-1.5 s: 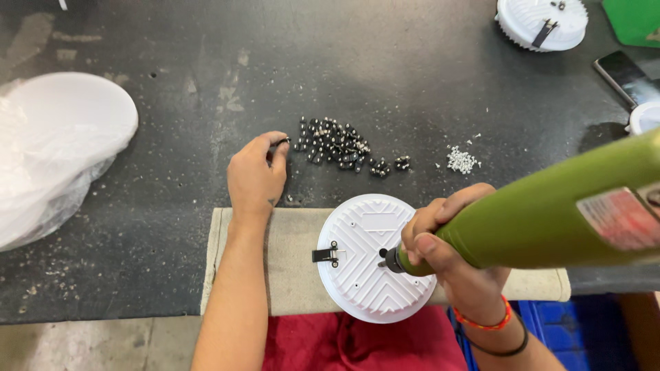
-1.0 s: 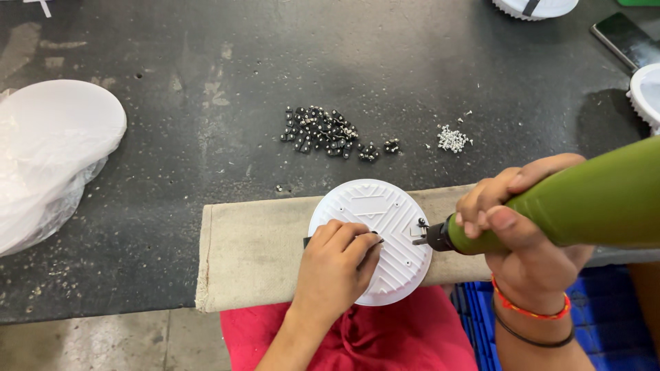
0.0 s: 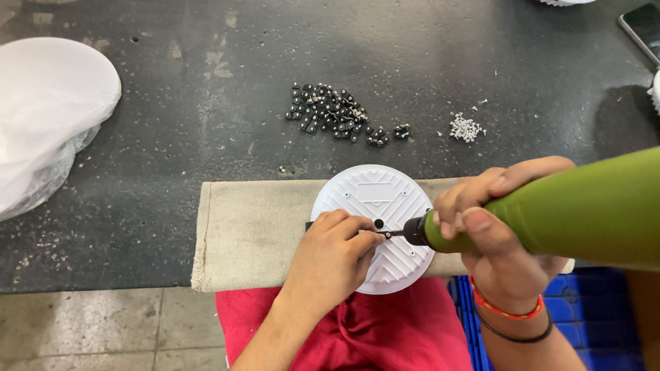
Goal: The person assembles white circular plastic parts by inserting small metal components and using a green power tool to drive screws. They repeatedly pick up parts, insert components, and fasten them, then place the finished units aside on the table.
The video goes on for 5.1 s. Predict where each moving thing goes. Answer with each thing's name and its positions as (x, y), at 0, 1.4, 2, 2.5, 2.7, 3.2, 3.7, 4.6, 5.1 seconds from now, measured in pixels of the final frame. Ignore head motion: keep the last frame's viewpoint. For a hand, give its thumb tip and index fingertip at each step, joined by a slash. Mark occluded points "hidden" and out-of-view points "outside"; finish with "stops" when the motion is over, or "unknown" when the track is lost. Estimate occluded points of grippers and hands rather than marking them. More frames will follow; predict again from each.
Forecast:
green electric screwdriver: (557, 211) (536, 204) (538, 183) (601, 168) (629, 146) outside stops
white ribbed round housing: (374, 229) (384, 227) (386, 226) (384, 258) (406, 268) (387, 211) stops
white diffuser disc: (57, 85) (57, 85) (57, 85) (57, 85) (57, 85) (57, 85) (84, 93) (167, 51) (382, 269)
small black clamp with screws: (383, 235) (392, 233) (392, 233) (398, 262) (402, 242) hidden hidden hidden hidden
left hand: (371, 250)/(379, 239) (349, 224)/(349, 192) (351, 220)/(353, 189) (369, 309)/(381, 268) (369, 287)/(378, 246) (317, 141)/(312, 130) (77, 103)/(36, 100) (169, 78)/(157, 63) (348, 289)/(353, 277)
right hand: (474, 210)/(503, 186) (484, 204)/(510, 181) (467, 193)/(491, 177) (605, 159)/(609, 140) outside/(635, 140) (489, 179)/(480, 178) (468, 177)/(464, 182) (455, 195)/(455, 195) (400, 280)/(414, 249)

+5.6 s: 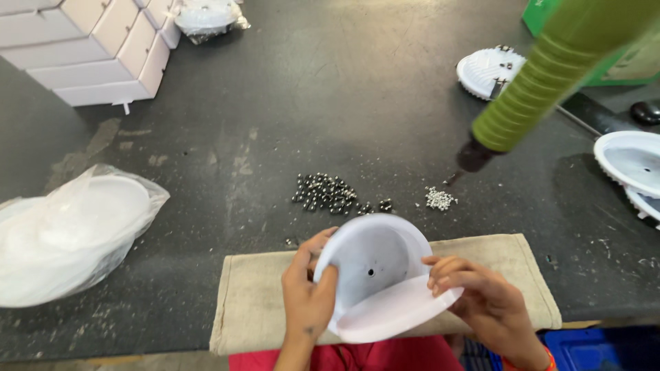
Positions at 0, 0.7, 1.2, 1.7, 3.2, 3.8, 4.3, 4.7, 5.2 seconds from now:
white ribbed round housing: (373, 273) (399, 313) (402, 334) (394, 320) (380, 332) (394, 324) (396, 323) (395, 323) (389, 317)
white diffuser disc: (397, 311) (417, 316) hidden hidden hidden hidden hidden hidden hidden
small black clamp with screws: hidden hidden (394, 301) (385, 292) hidden (387, 299) (389, 296) (388, 296) (374, 297)
left hand: (330, 267)/(334, 238) (387, 360)/(376, 301) (378, 369)/(391, 322) (377, 346)/(382, 294) outside/(379, 329) (390, 365)/(401, 321) (395, 364)/(402, 316) (394, 366)/(403, 316) (362, 333)/(362, 318)
right hand: (441, 307)/(437, 289) (409, 328)/(431, 305) (413, 343)/(420, 298) (405, 327)/(413, 292) (389, 310)/(379, 326) (418, 208)/(415, 202) (426, 216)/(421, 206) (410, 221)/(407, 216) (396, 217)/(394, 214)

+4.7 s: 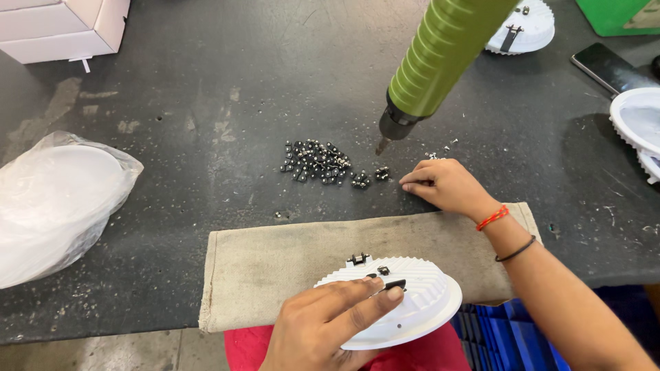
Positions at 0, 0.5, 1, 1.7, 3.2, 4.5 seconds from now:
green electric screwdriver: (443, 52) (443, 52) (443, 52) (443, 52) (610, 268) (621, 168)
white ribbed round housing: (392, 302) (378, 297) (372, 296) (379, 296) (398, 292) (407, 263)
small black clamp with screws: (384, 270) (370, 270) (365, 269) (386, 265) (390, 264) hidden
left hand: (389, 337)/(399, 291) (357, 307)/(357, 293) (351, 306)/(356, 290) (397, 326)/(406, 279) (408, 319)/(422, 277) (402, 291)/(428, 266)
right hand: (406, 189)/(403, 184) (392, 186)/(390, 182) (393, 194)/(392, 188) (429, 320)/(408, 312) (655, 288)/(622, 244) (638, 198)/(592, 158)

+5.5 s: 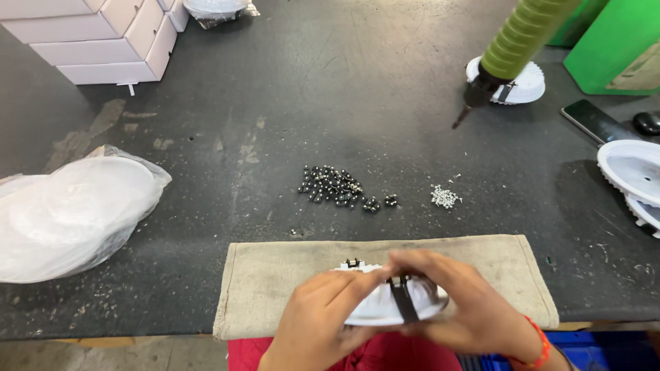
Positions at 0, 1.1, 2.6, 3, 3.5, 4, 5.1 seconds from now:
green electric screwdriver: (521, 41) (521, 41) (521, 41) (521, 41) (521, 41) (521, 41) (568, 248)
white ribbed round housing: (387, 297) (369, 310) (374, 306) (370, 296) (372, 288) (373, 289) (384, 286)
left hand: (384, 325)/(387, 269) (365, 342)/(372, 292) (381, 342)/(384, 297) (382, 326)/(382, 270) (381, 315)/(385, 258) (381, 319)/(387, 259) (398, 317)/(405, 254)
right hand: (400, 331)/(390, 256) (439, 262)/(407, 255) (452, 308)/(450, 290) (418, 325)/(392, 310) (408, 313)/(390, 306) (411, 326)/(405, 315) (538, 271)/(514, 229)

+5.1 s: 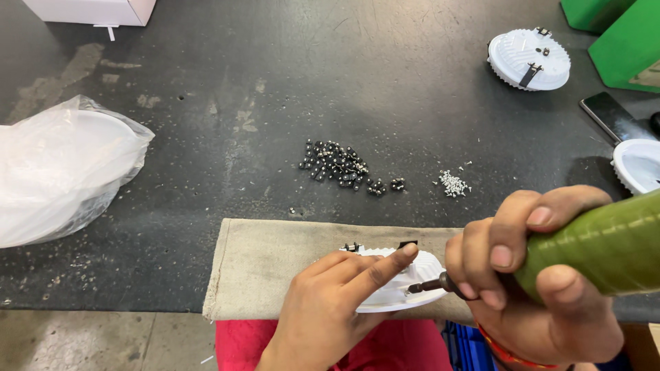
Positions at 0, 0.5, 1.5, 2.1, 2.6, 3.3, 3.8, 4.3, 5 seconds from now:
green electric screwdriver: (588, 253) (593, 259) (632, 120) (632, 120) (632, 120) (632, 120) (632, 120) (632, 120) (538, 190)
white ribbed round housing: (392, 278) (395, 274) (363, 249) (442, 131) (441, 54) stops
white diffuser disc: hidden hidden hidden (443, 123) (442, 47) stops
white ribbed round housing: (639, 167) (639, 167) (639, 167) (639, 167) (639, 167) outside (400, 275) (371, 269) (367, 265)
left hand: (396, 305)/(413, 244) (403, 299)/(417, 235) (356, 271)/(330, 219) (315, 249)/(301, 225) (309, 256)/(300, 241) (309, 246)/(302, 230) (320, 242)/(315, 215) (374, 319)/(335, 242) (318, 188)/(316, 182)
right hand: (568, 280)/(542, 231) (542, 279)/(544, 230) (518, 239)/(529, 203) (470, 129)/(459, 127) (454, 87)/(464, 76) outside (383, 206)/(376, 219) (614, 127)/(559, 137) (421, 211)/(443, 195)

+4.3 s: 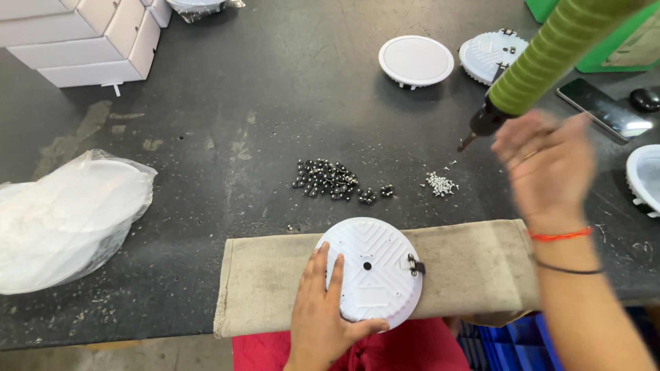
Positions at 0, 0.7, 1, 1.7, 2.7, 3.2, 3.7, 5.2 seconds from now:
green electric screwdriver: (557, 49) (515, 177) (512, 178) (497, 177) (519, 174) (506, 179) (509, 168) (509, 190)
small black clamp with screws: hidden hidden hidden (327, 199) (377, 255) stops
left hand: (387, 327)/(339, 254) (319, 204)/(317, 200) (335, 208)/(328, 198) (326, 203)/(324, 193) (368, 269)/(375, 254) (370, 267)/(372, 259) (370, 268)/(378, 259) (345, 255)/(351, 231)
right hand: (586, 109)/(535, 125) (412, 213)/(430, 194) (409, 214)/(427, 198) (397, 211)/(417, 192) (424, 203)/(445, 186) (409, 209)/(430, 195) (416, 203)/(436, 185) (427, 207)/(447, 196)

